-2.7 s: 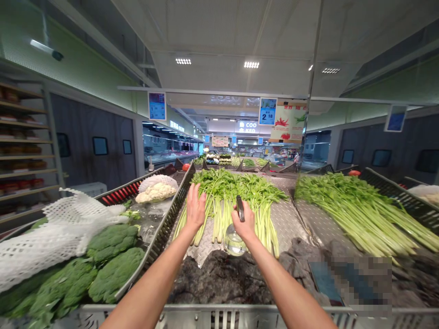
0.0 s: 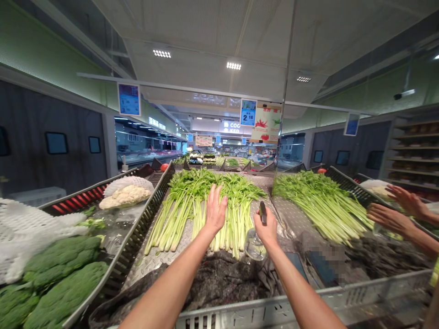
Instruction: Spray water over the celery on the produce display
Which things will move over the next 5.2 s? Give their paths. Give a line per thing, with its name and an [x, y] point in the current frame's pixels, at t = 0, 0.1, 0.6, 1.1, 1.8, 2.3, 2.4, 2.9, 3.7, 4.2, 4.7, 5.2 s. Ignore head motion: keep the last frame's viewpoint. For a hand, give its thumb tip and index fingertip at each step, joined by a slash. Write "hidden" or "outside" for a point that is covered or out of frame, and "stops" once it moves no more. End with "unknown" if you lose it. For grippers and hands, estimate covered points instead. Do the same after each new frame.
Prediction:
clear spray bottle with black nozzle: [258, 235] [259, 233] [249, 230] [232, 229] [219, 236] [200, 245] [197, 245] [180, 251] [196, 242] [213, 235] [232, 234] [246, 233]
right hand: [258, 214]/[257, 211] [259, 212]/[259, 208] [250, 210]/[248, 207] [232, 208]/[231, 204] [218, 215]/[217, 210] [200, 222]/[200, 218] [197, 222]/[196, 216] [179, 228]/[178, 220] [195, 219]/[194, 215] [213, 213]/[212, 210] [231, 213]/[230, 210] [246, 213]/[245, 210]

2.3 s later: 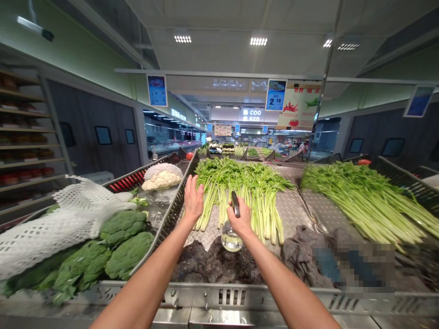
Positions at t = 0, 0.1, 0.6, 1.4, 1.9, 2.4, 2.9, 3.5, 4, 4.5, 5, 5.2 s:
clear spray bottle with black nozzle: [233, 228] [230, 226] [215, 230] [229, 224] [244, 220] [263, 220] [278, 221] [289, 225] [269, 224] [228, 219] [204, 215] [202, 217]
right hand: [232, 206]/[230, 203] [228, 206]/[227, 201] [213, 210]/[211, 203] [227, 203]/[225, 199] [244, 199]/[242, 196] [262, 200]/[261, 197] [278, 202]/[277, 198] [289, 205]/[288, 201] [263, 201]/[265, 195] [229, 203]/[234, 189] [249, 201]/[251, 196] [253, 201]/[253, 196]

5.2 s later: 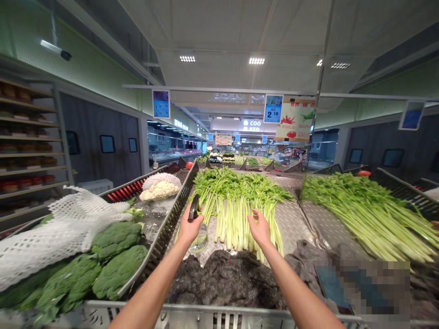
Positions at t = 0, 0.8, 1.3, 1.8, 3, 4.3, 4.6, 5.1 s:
clear spray bottle with black nozzle: [197, 230] [206, 235] [217, 232] [229, 232] [249, 241] [219, 256] [204, 251] [186, 256]
left hand: [202, 215]/[202, 208] [214, 220]/[214, 210] [225, 218]/[225, 209] [235, 219]/[237, 211] [257, 229]/[261, 221] [227, 242]/[231, 232] [212, 237]/[215, 230] [194, 239]/[195, 232]
right hand: [250, 214]/[251, 209] [259, 212]/[260, 206] [264, 210]/[267, 204] [268, 209]/[270, 202] [280, 211]/[282, 204] [267, 215]/[270, 208] [261, 216]/[263, 208] [250, 219]/[252, 211]

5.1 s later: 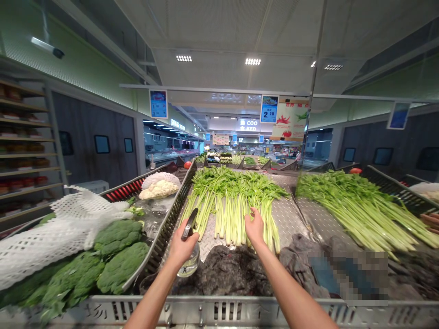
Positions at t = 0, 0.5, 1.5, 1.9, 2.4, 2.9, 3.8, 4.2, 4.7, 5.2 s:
clear spray bottle with black nozzle: [189, 249] [190, 252] [226, 251] [243, 254] [251, 263] [236, 261] [204, 249] [194, 248] [197, 242] [213, 235]
left hand: [196, 234]/[196, 227] [197, 235]/[198, 228] [231, 237]/[233, 226] [250, 240]/[252, 229] [260, 251]/[264, 241] [244, 246]/[246, 236] [211, 233]/[211, 225] [198, 231]/[198, 224] [203, 225]/[202, 216] [218, 219]/[218, 211]
right hand: [248, 215]/[250, 207] [250, 218]/[252, 210] [265, 220]/[267, 211] [273, 219]/[274, 210] [280, 222]/[281, 213] [277, 220]/[278, 212] [260, 213]/[262, 205] [254, 213]/[256, 204] [255, 212]/[257, 204] [260, 211]/[262, 202]

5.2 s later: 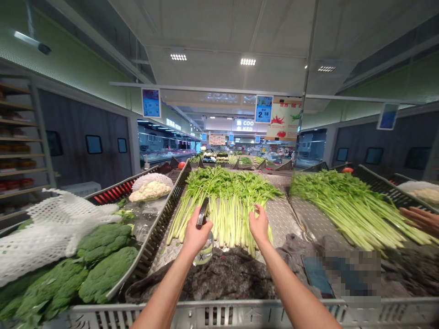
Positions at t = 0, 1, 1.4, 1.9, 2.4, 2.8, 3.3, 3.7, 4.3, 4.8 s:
clear spray bottle with black nozzle: [202, 239] [231, 236] [243, 239] [253, 238] [252, 240] [238, 233] [222, 233] [206, 236] [190, 236] [192, 231]
left hand: [208, 222]/[209, 213] [237, 222]/[239, 211] [250, 225]/[251, 215] [260, 225]/[260, 214] [259, 228]/[260, 217] [246, 221]/[246, 211] [228, 220]/[228, 210] [212, 221]/[211, 213] [196, 220]/[196, 213] [198, 215]/[198, 207]
right hand: [252, 212]/[255, 204] [264, 213]/[265, 204] [269, 217]/[270, 207] [276, 217]/[278, 208] [274, 217]/[275, 208] [269, 216]/[271, 206] [264, 216]/[265, 206] [260, 213]/[262, 204] [254, 212]/[256, 204] [256, 213]/[258, 204]

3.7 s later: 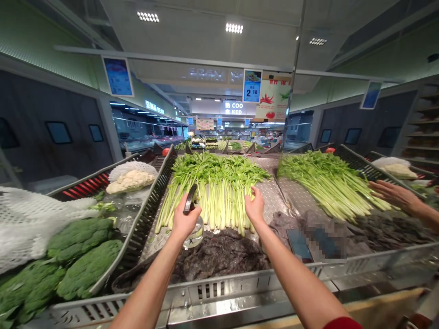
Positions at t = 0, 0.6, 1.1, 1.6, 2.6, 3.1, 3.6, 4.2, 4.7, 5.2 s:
clear spray bottle with black nozzle: [192, 223] [175, 225] [177, 219] [190, 217] [214, 214] [224, 217] [228, 214] [241, 216] [252, 215] [243, 216]
left hand: [198, 207]/[197, 199] [180, 208]/[180, 201] [183, 203]/[182, 195] [197, 201]/[196, 194] [220, 200]/[220, 191] [230, 204]/[232, 195] [234, 198]/[233, 189] [252, 210]/[248, 193] [212, 184]/[205, 179] [194, 177]/[192, 173]
right hand: [248, 196]/[250, 186] [242, 195]/[244, 187] [244, 196]/[246, 187] [247, 197]/[249, 188] [255, 196]/[257, 188] [259, 197]/[260, 189] [241, 204]/[242, 191] [235, 205]/[239, 193] [250, 201]/[249, 197] [242, 199]/[240, 195]

